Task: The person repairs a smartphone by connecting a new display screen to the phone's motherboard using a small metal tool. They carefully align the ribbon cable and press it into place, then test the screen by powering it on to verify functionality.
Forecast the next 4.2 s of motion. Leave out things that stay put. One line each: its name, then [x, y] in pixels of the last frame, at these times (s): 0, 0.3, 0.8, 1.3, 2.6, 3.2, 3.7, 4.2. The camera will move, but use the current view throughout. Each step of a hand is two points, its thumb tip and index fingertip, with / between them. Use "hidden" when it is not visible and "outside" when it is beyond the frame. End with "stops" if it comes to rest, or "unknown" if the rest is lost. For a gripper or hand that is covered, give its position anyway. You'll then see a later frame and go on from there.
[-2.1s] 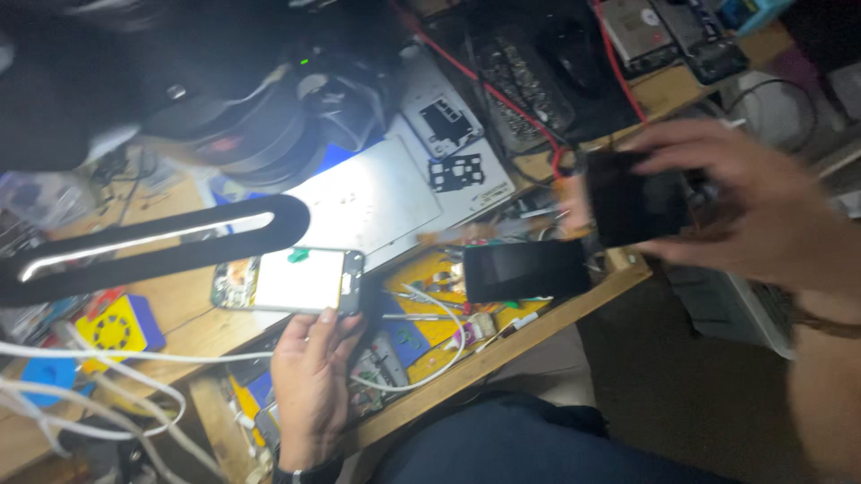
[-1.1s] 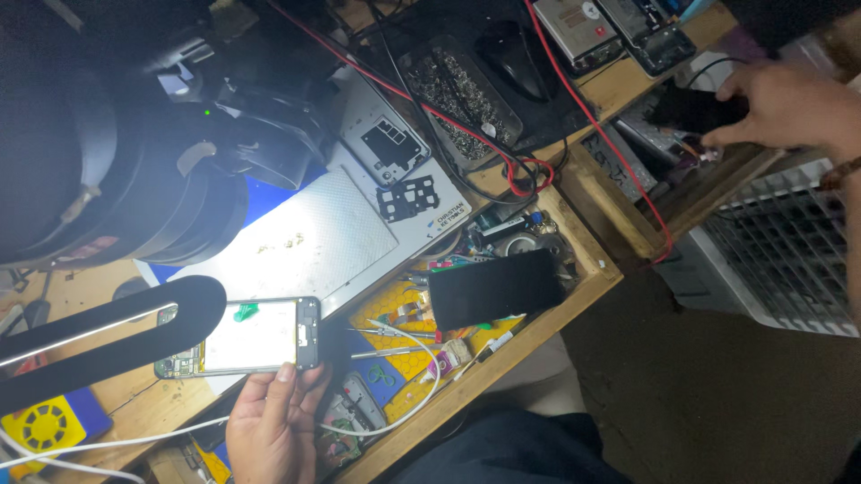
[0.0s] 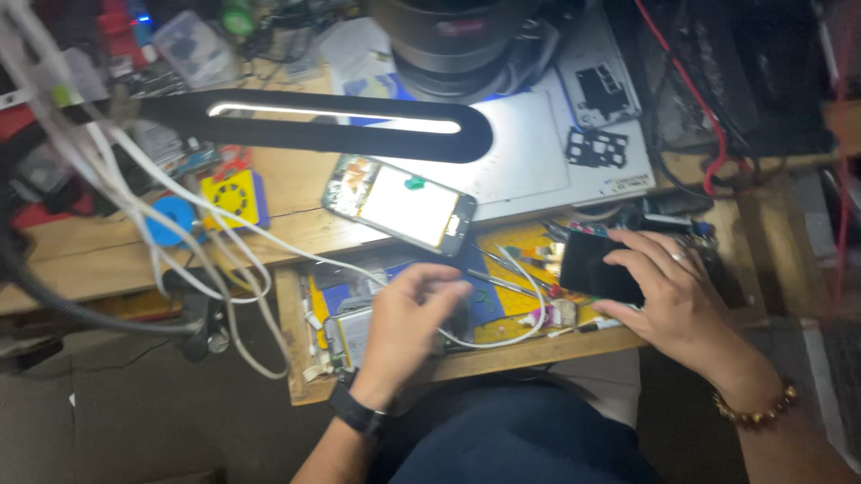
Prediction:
opened phone chassis with white interior: [400, 203] [400, 203] [400, 203] [403, 200] [393, 184] stops
black display panel with ribbon cable: [612, 269] [617, 271] [469, 219] [508, 222] [503, 190] stops
left hand: [461, 284]/[457, 274] [449, 296]/[455, 279] [386, 264]/[392, 237] [389, 242]/[379, 205] [391, 244]/[372, 198] [387, 246]/[361, 204] stops
right hand: [597, 308]/[609, 258] [606, 304]/[611, 246] [480, 258]/[469, 193] [514, 255]/[502, 193] [402, 241]/[386, 201] [403, 240]/[388, 202] [400, 241]/[386, 205] [391, 244]/[370, 202]

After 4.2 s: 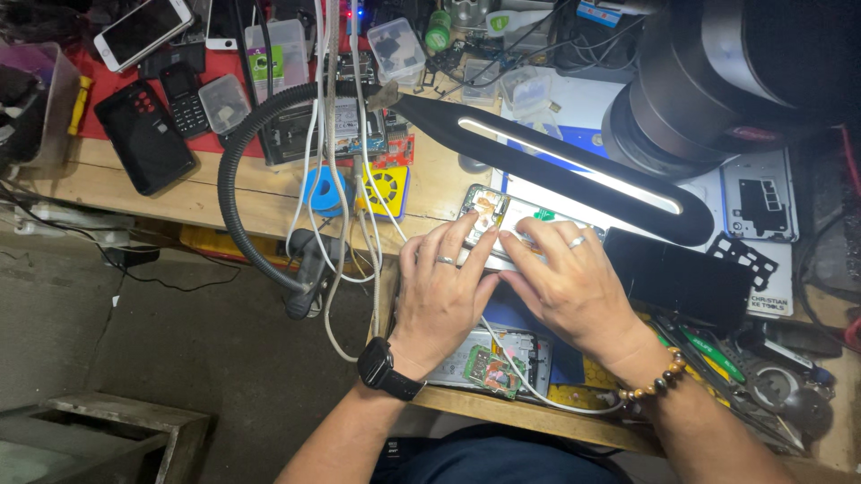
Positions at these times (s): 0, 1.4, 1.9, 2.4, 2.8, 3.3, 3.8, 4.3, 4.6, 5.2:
opened phone chassis with white interior: [527, 219] [522, 219] [523, 227] [504, 227] [500, 227] [533, 232] [528, 233] [537, 253] [542, 266] [542, 263]
black display panel with ribbon cable: [677, 278] [677, 278] [677, 278] [677, 278] [677, 278] [667, 278] [640, 252] [563, 254] [571, 244] [565, 238]
white charging cable: [526, 383] [526, 383] [526, 383] [526, 383] [526, 383] [526, 383] [526, 383] [526, 383] [534, 390] [553, 354]
left hand: [497, 280]/[493, 228] [490, 273]/[488, 230] [497, 277]/[493, 229] [497, 277]/[493, 228] [495, 279]/[491, 228] [495, 276]/[492, 226] [497, 278]/[493, 226] [516, 268]/[543, 177] [496, 264]/[522, 190] [491, 252]/[519, 190]
right hand: [506, 279]/[505, 235] [507, 281]/[506, 240] [511, 275]/[514, 213] [502, 283]/[501, 208] [502, 281]/[506, 213] [633, 315]/[662, 236] [603, 285]/[640, 215] [529, 274]/[550, 201] [624, 338]/[639, 329] [629, 288]/[634, 281]

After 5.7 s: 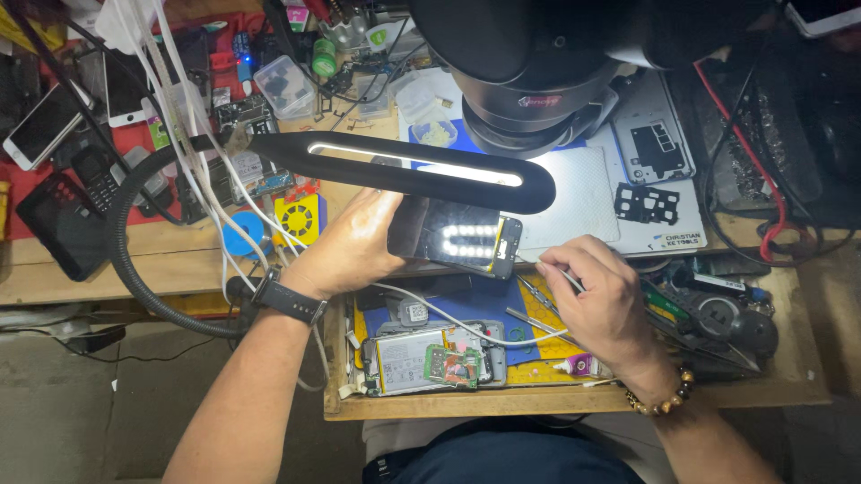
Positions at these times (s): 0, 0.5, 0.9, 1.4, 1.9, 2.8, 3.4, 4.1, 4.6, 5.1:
opened phone chassis with white interior: [471, 258] [471, 265] [471, 266] [472, 263] [472, 256] [458, 235] [453, 227] stops
black display panel with ribbon cable: [447, 231] [447, 235] [448, 233] [449, 231] [482, 222] [556, 218] [573, 204] [562, 192] stops
white charging cable: [484, 337] [484, 345] [478, 353] [474, 350] [448, 359] stops
left hand: [421, 257]/[424, 176] [421, 260]/[425, 183] [423, 260]/[427, 185] [433, 260]/[433, 182] [465, 269]/[459, 180] [467, 274]/[459, 178] [461, 267]/[436, 193] [445, 265]/[419, 217] [448, 271]/[420, 220] [450, 277]/[444, 232]
right hand: [542, 266]/[546, 260] [545, 266]/[547, 263] [542, 269]/[541, 270] [537, 263]/[539, 260] [532, 271]/[568, 203] [584, 258]/[601, 188] [604, 235]/[613, 166] [599, 225]/[611, 162] [588, 233]/[604, 168] [589, 231]/[600, 200]

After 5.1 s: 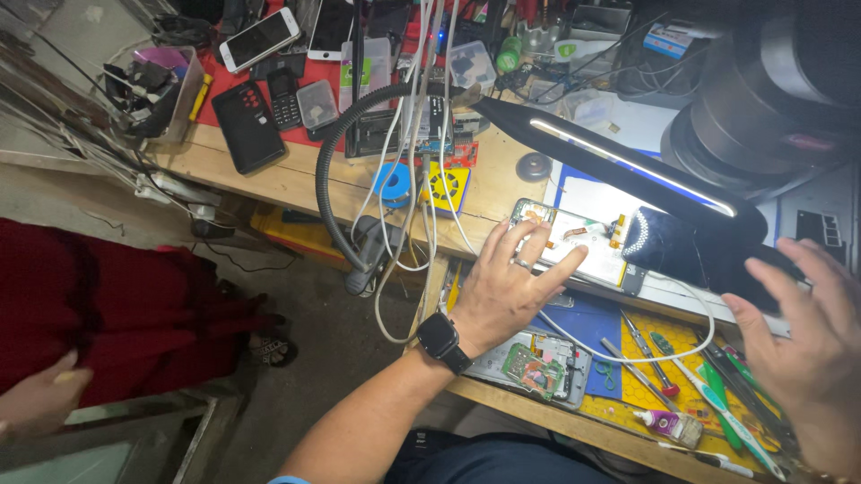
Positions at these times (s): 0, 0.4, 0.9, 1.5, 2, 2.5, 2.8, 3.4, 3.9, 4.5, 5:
white charging cable: [599, 354] [609, 355] [610, 352] [613, 350] [611, 351] [612, 351] [627, 347] [646, 344] [627, 351] [646, 365] [632, 367]
left hand: [562, 292]/[582, 247] [573, 305]/[586, 255] [579, 317]/[600, 255] [582, 318]/[601, 256] [581, 319]/[601, 256] [579, 319]/[601, 254] [581, 322]/[603, 258] [579, 323]/[604, 258] [574, 319]/[600, 256] [603, 328]/[596, 274] [605, 328]/[592, 277]
right hand: [722, 298]/[750, 272] [670, 297]/[676, 290] [675, 288]/[677, 286] [675, 283]/[679, 287] [675, 281]/[679, 286] [676, 279]/[677, 284] [677, 284]/[679, 284] [678, 283]/[680, 283] [673, 283]/[676, 284] [658, 323]/[664, 322] [655, 320]/[660, 317]

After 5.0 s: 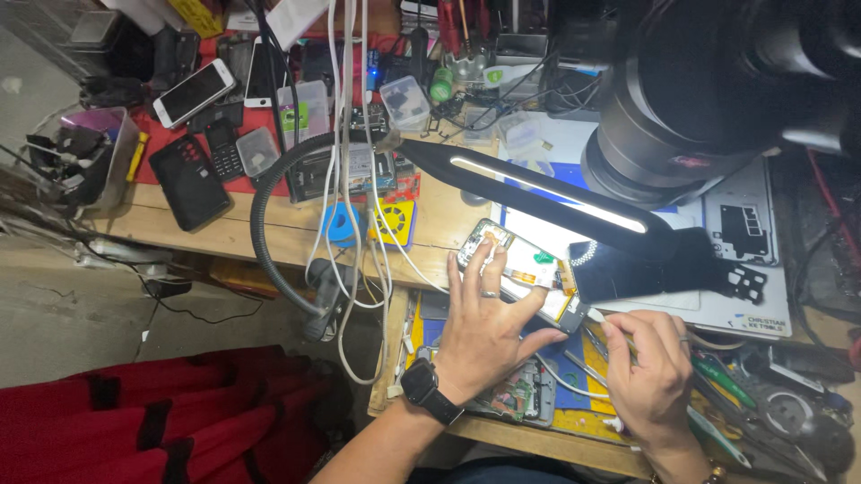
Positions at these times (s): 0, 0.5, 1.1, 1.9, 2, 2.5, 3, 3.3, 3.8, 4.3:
white charging cable: [572, 389] [572, 389] [568, 386] [552, 377] [551, 372] [533, 381] [533, 381] [532, 385] [529, 399] [531, 432]
black smartphone with exposed back: [344, 172] [344, 172] [344, 172] [344, 172] [344, 172] [323, 166] [324, 162] [322, 160] [412, 141] [518, 260]
left hand: [562, 340]/[543, 291] [562, 341]/[544, 292] [555, 343]/[543, 289] [478, 243]/[400, 191] [466, 216]/[376, 176] [408, 154]/[366, 130] [394, 145]/[378, 137] [390, 143]/[373, 140] [446, 151]/[411, 127] [524, 312]/[519, 240]
right hand: [608, 326]/[612, 322] [608, 326]/[611, 322] [609, 324]/[613, 318] [613, 327]/[622, 313] [613, 329]/[624, 313] [611, 334]/[623, 316] [612, 336]/[623, 318] [611, 335]/[621, 318] [611, 334]/[623, 317] [623, 330]/[631, 312]

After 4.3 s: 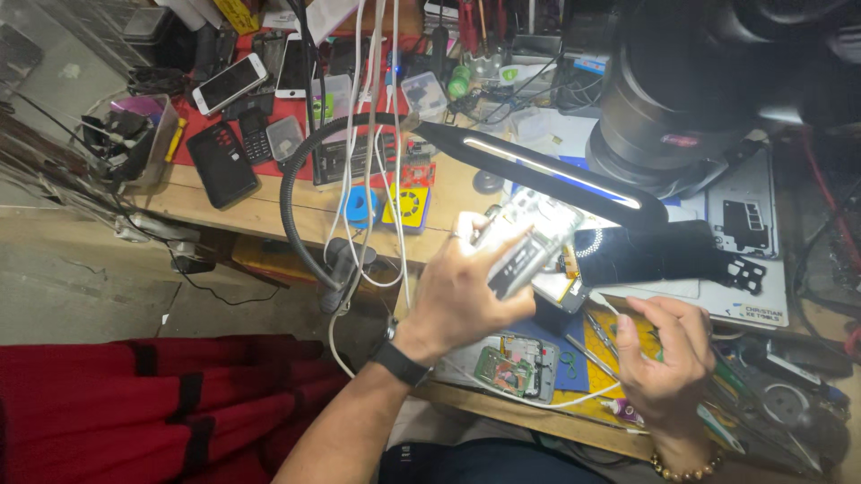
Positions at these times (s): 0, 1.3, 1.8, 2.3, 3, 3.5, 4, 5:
white charging cable: [531, 403] [519, 423] stops
black smartphone with exposed back: [525, 242] [604, 333] [578, 328] [480, 298] [463, 284] [450, 279] [398, 257] [354, 255]
left hand: [529, 292]/[526, 224] [528, 370]/[501, 285] [585, 389]/[589, 304] [462, 314]/[515, 283] [420, 284]/[503, 280] [404, 279]/[473, 256] [357, 278]/[423, 236] [327, 302]/[379, 240]
right hand: [624, 317]/[632, 299] [651, 311]/[636, 287] [611, 324]/[604, 296] [535, 367]/[528, 332] [475, 393]/[470, 367] [469, 416]/[474, 400] [484, 418]/[496, 408] [473, 408]/[457, 388]

